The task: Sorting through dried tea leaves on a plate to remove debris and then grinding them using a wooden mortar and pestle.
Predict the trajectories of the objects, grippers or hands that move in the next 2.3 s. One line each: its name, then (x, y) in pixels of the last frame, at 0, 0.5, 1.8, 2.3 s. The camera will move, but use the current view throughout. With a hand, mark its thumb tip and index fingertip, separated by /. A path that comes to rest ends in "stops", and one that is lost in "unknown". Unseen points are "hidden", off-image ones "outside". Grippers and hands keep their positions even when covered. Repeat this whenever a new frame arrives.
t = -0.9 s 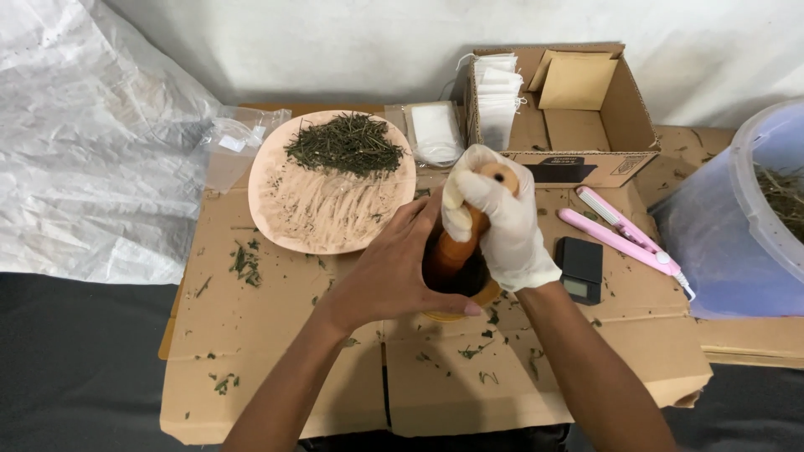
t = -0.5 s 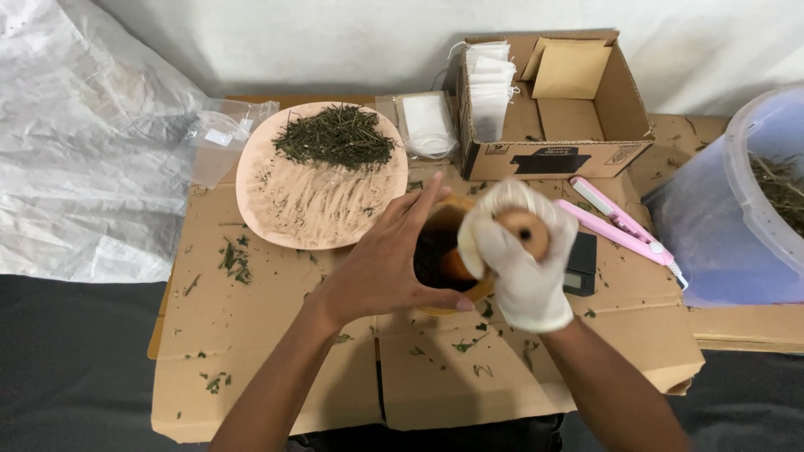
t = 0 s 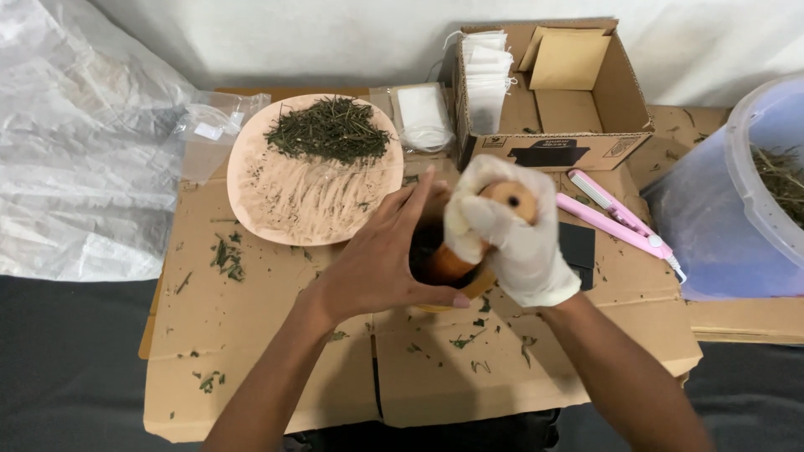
wooden pestle: (477, 234) (458, 222) (484, 232) (452, 234)
left hand: (469, 306)/(433, 165) (472, 306)/(443, 174) (468, 305)/(432, 166) (469, 306)/(448, 183)
right hand: (460, 196)/(465, 220) (436, 205)/(443, 203) (456, 222)/(467, 232) (422, 237)/(432, 238)

